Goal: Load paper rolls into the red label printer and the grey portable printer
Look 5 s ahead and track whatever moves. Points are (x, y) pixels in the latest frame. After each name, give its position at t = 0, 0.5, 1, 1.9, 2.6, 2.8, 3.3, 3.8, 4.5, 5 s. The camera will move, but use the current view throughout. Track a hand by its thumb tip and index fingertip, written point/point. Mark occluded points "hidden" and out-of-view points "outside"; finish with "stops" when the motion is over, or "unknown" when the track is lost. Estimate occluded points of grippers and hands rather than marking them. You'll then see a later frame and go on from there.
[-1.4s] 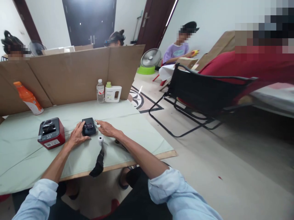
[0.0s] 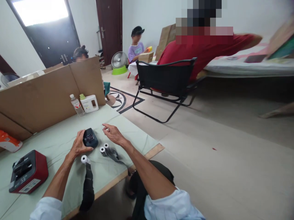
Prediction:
left hand: (92, 147)/(86, 129) (71, 156)/(69, 145) (72, 180)/(72, 173) (90, 149)/(86, 134) (87, 148)/(83, 136) (85, 148)/(83, 138) (90, 148)/(86, 136) (89, 148)/(86, 137) (84, 167)/(88, 156) (82, 167)/(85, 160)
right hand: (104, 130)/(100, 125) (104, 130)/(100, 126) (105, 131)/(102, 128) (96, 139)/(90, 133) (99, 137)/(95, 131) (98, 137)/(93, 133) (96, 138)/(91, 134) (96, 138)/(92, 134) (99, 133)/(97, 135) (99, 133)/(97, 134)

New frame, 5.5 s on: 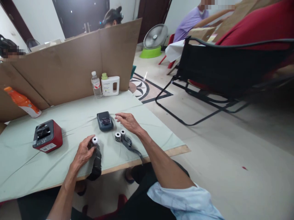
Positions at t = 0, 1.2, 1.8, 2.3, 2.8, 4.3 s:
red label printer: (47, 136) (44, 139) (75, 127) (77, 128) stops
left hand: (94, 148)/(96, 136) (50, 149)/(44, 141) (80, 138)/(73, 125) (76, 137)/(70, 123) (75, 137)/(72, 127) (73, 136)/(71, 132)
right hand: (116, 117)/(113, 117) (47, 151)/(45, 139) (81, 136)/(78, 126) (84, 136)/(80, 127) unknown

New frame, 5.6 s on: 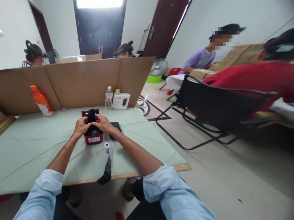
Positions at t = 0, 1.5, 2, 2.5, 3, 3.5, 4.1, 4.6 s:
paper roll with long dark strip: (91, 117) (71, 134) (85, 137) (121, 140) (120, 141) (123, 142) (124, 142) hidden
left hand: (91, 123)/(90, 121) (76, 135)/(79, 130) (88, 139)/(93, 136) (120, 143)/(124, 143) (119, 142)/(125, 138) (108, 144)/(114, 142) (125, 140)/(128, 138) (129, 141)/(131, 138)
right hand: (92, 123)/(92, 117) (86, 136)/(85, 139) (108, 163)/(104, 164) (143, 171)/(139, 173) (145, 172)/(141, 171) (148, 174)/(145, 172) (151, 165)/(147, 162) (149, 161)/(146, 154)

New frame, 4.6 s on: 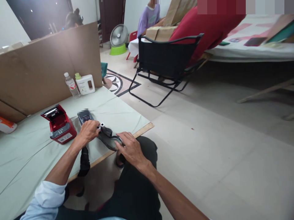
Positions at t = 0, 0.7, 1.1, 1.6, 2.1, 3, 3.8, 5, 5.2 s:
white paper roll with wide black strip: (81, 141) (81, 141) (81, 141) hidden hidden (80, 143) (55, 133) (60, 131) (60, 130)
paper roll with long dark strip: (99, 128) (77, 129) (83, 123) (98, 128) (100, 129) (100, 134) stops
left hand: (98, 130)/(99, 126) (77, 131)/(82, 125) (83, 126)/(88, 120) (99, 129)/(101, 127) (99, 131)/(101, 127) (75, 144)/(80, 145) (50, 138)/(55, 133) (58, 131)/(61, 130) (61, 131)/(62, 130)
right hand: (117, 141)/(114, 136) (113, 133)/(111, 126) (112, 133)/(110, 131) (112, 129)/(111, 131) (112, 131)/(111, 132) (86, 159)/(86, 146) (59, 150)/(63, 147) (59, 141)/(63, 141) (59, 141)/(64, 142)

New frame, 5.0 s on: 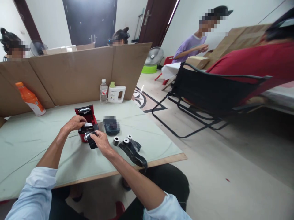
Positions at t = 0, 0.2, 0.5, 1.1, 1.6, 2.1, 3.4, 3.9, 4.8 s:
left hand: (84, 124)/(87, 125) (87, 125)/(87, 124) (85, 124)/(87, 121) (85, 124)/(88, 122) (87, 123)/(88, 128) (79, 114)/(78, 107) (83, 136)/(83, 126) stops
right hand: (88, 134)/(90, 136) (89, 134)/(90, 136) (89, 134)/(90, 136) (89, 134)/(89, 137) (90, 136)/(92, 131) (92, 141)/(89, 137) (95, 134)/(97, 123) (91, 130)/(92, 123) (91, 133)/(92, 124)

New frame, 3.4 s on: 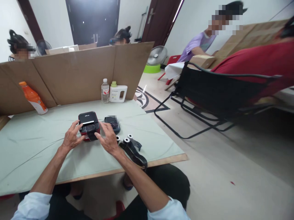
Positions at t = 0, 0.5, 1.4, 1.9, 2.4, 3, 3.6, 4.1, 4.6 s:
red label printer: (89, 125) (88, 127) (88, 128) (88, 127) (88, 126) (88, 126) (57, 132) stops
left hand: (84, 135)/(84, 125) (84, 136)/(83, 125) (84, 137)/(82, 126) (83, 136)/(82, 124) (84, 135)/(82, 124) (86, 137)/(81, 121) (56, 143)/(49, 128) (50, 142)/(45, 128) (109, 133)/(104, 120)
right hand: (96, 133)/(98, 123) (92, 130)/(94, 123) (92, 132)/(93, 123) (92, 133)/(94, 122) (91, 133)/(94, 122) (91, 134)/(94, 124) (56, 142)/(61, 129) (80, 130)/(79, 121) (118, 117)/(118, 121)

